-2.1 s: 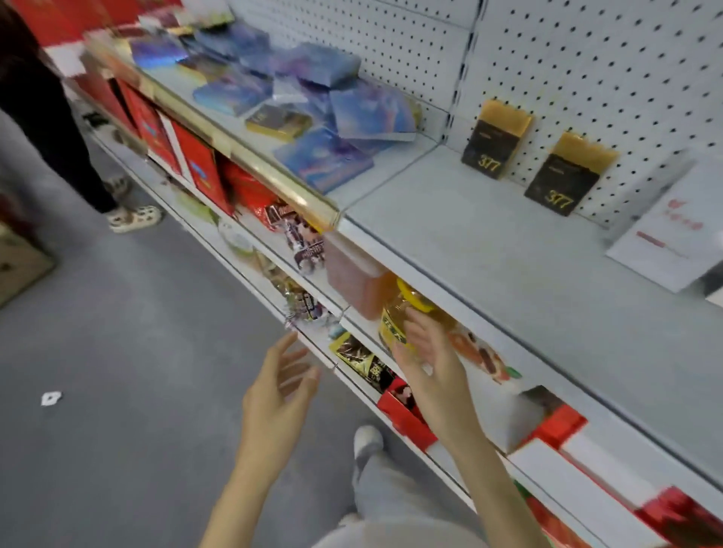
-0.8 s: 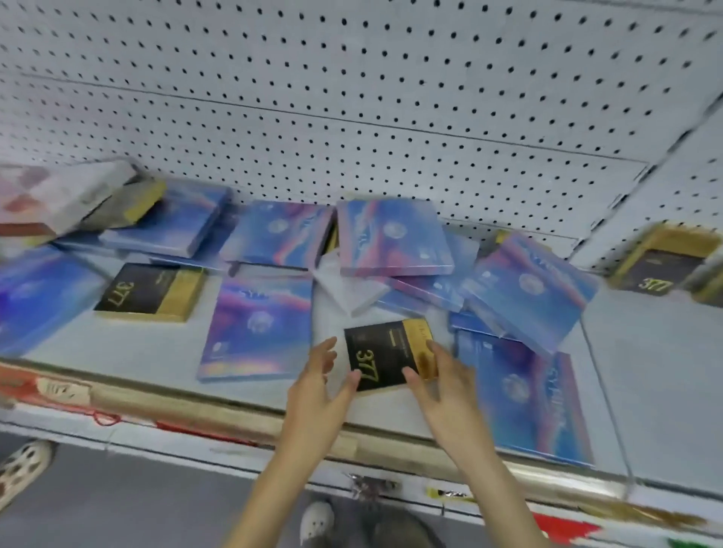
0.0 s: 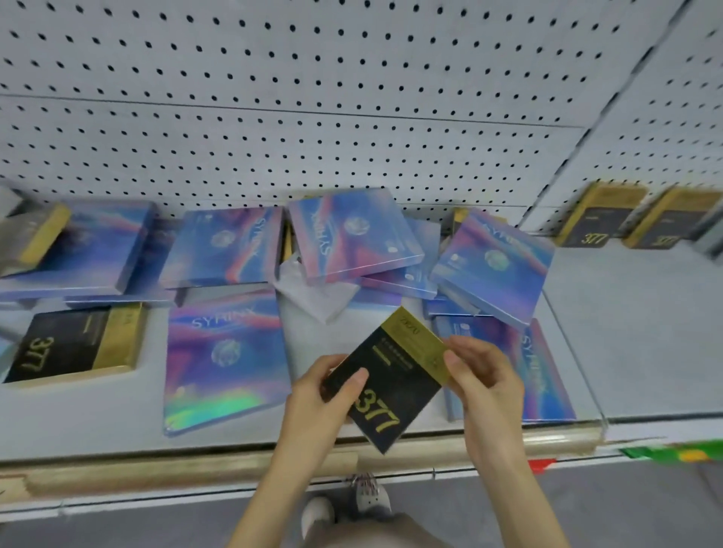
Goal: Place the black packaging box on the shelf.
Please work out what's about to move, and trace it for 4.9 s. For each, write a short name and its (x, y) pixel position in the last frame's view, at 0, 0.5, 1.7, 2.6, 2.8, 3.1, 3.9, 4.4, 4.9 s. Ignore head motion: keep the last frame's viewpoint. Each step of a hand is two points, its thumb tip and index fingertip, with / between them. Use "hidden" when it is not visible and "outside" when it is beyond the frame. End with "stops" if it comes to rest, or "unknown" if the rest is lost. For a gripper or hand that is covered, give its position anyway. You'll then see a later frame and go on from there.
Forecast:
black and gold 377 box: (390, 379) (401, 371) (721, 453) outside outside (699, 234) (670, 227) stops
blue holographic SYRINX box: (514, 367) (493, 369) outside outside outside outside outside outside outside
left hand: (365, 371)/(358, 362) (369, 384)/(359, 378) (633, 447)/(634, 437) outside/(722, 335) (695, 302)/(681, 291) (674, 254)/(667, 240) (703, 268)/(692, 261) outside outside
right hand: (448, 356)/(451, 345) (524, 385)/(553, 393) outside outside outside outside outside outside outside

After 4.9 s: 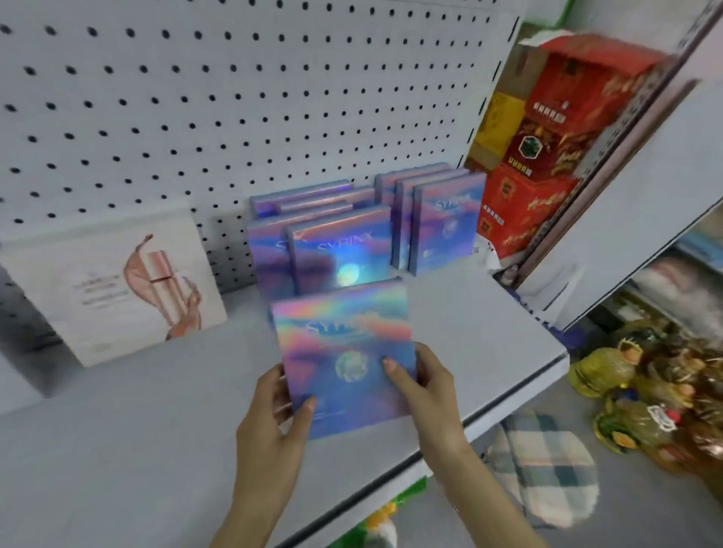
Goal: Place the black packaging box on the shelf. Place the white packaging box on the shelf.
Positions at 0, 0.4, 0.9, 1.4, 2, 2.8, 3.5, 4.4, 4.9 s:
blue holographic SYRINX box: (347, 359) (468, 257) (442, 237) stops
left hand: (319, 402)/(302, 364) (377, 333)/(387, 309) (360, 303)/(355, 292) (363, 328)/(357, 308) unknown
right hand: (381, 364)/(385, 354) (489, 265)/(487, 256) (457, 240)/(478, 231) (454, 263)/(478, 255) unknown

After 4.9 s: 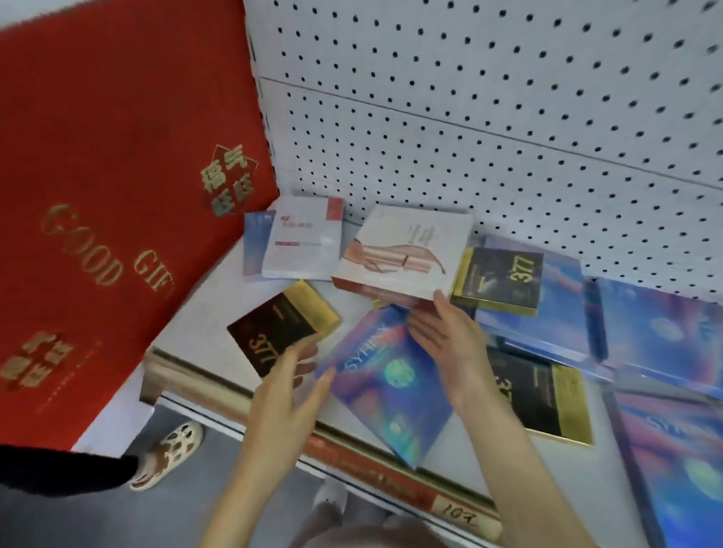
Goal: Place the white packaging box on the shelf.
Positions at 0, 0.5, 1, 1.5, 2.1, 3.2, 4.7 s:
white MARUBI box: (404, 253) (426, 266) (365, 386) (243, 353) (242, 357) outside outside
left hand: (332, 371)/(325, 336) (316, 344)/(321, 332) (323, 374)/(327, 345) (209, 341)/(208, 315) (210, 346)/(206, 332) outside unknown
right hand: (434, 292)/(422, 296) (488, 319)/(477, 302) (451, 341)/(434, 341) (432, 362)/(454, 344) (449, 368)/(463, 337) unknown

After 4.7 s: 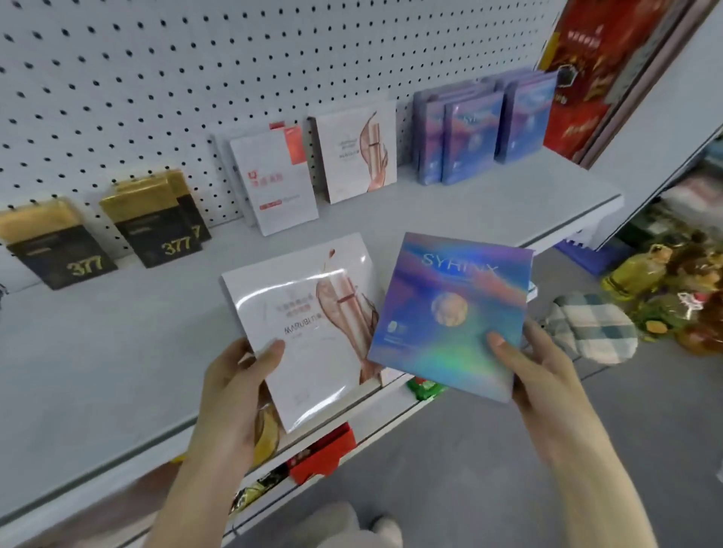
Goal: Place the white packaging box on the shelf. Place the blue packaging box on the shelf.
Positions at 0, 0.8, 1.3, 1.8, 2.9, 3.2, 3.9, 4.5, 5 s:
white MARUBI box: (313, 328) (373, 166) (368, 160) (376, 151) stops
blue holographic SYRINX box: (452, 314) (503, 150) (505, 143) (510, 163) (540, 124) (529, 131) hidden hidden hidden
left hand: (283, 345)/(285, 331) (364, 182)/(354, 171) (350, 170)/(339, 179) (471, 176)/(467, 176) (550, 147)/(537, 126) (550, 152)/(535, 128) (522, 384)/(481, 372) outside outside
right hand: (491, 340)/(488, 306) (541, 143)/(522, 151) (542, 136)/(520, 144) (538, 164)/(531, 163) (547, 137)/(548, 122) (546, 137)/(552, 131) (510, 330)/(488, 295) outside outside

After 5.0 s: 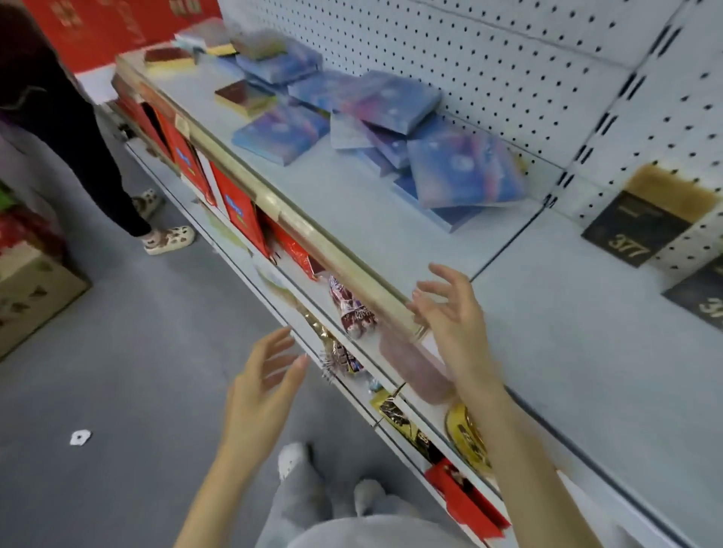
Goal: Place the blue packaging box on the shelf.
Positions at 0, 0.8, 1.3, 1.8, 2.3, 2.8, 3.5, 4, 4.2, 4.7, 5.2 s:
blue holographic SYRINX box: (465, 169) (408, 163) (329, 152) (304, 150) (370, 184) (460, 216) (503, 293) outside outside hidden hidden
black and gold 377 box: hidden (427, 76) (427, 76) (467, 152) (556, 206) (617, 208) (610, 211) stops
left hand: (304, 357)/(297, 327) (339, 148)/(344, 146) (311, 136)/(321, 136) (289, 142)/(297, 143) (359, 177)/(371, 172) (436, 210)/(437, 208) (452, 281)/(455, 270) outside outside outside outside
right hand: (413, 288)/(424, 263) (389, 169)/(408, 185) (384, 174)/(381, 173) (478, 177)/(509, 202) (547, 253)/(564, 253) (607, 238)/(631, 241) (604, 272)/(593, 273) outside outside unknown

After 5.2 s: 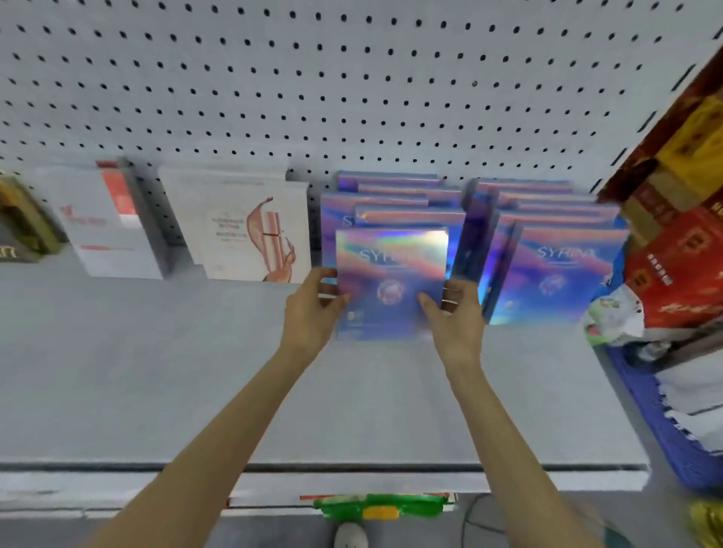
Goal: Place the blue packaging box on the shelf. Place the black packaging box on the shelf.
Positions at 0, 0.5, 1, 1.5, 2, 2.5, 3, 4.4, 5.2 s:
blue holographic SYRINX box: (390, 284) (383, 263) (193, 330) hidden hidden hidden hidden hidden hidden
left hand: (346, 295)/(338, 278) (342, 279)/(327, 272) outside outside outside outside outside outside outside
right hand: (422, 295)/(443, 284) (419, 284)/(443, 287) outside/(21, 434) outside outside outside outside outside outside

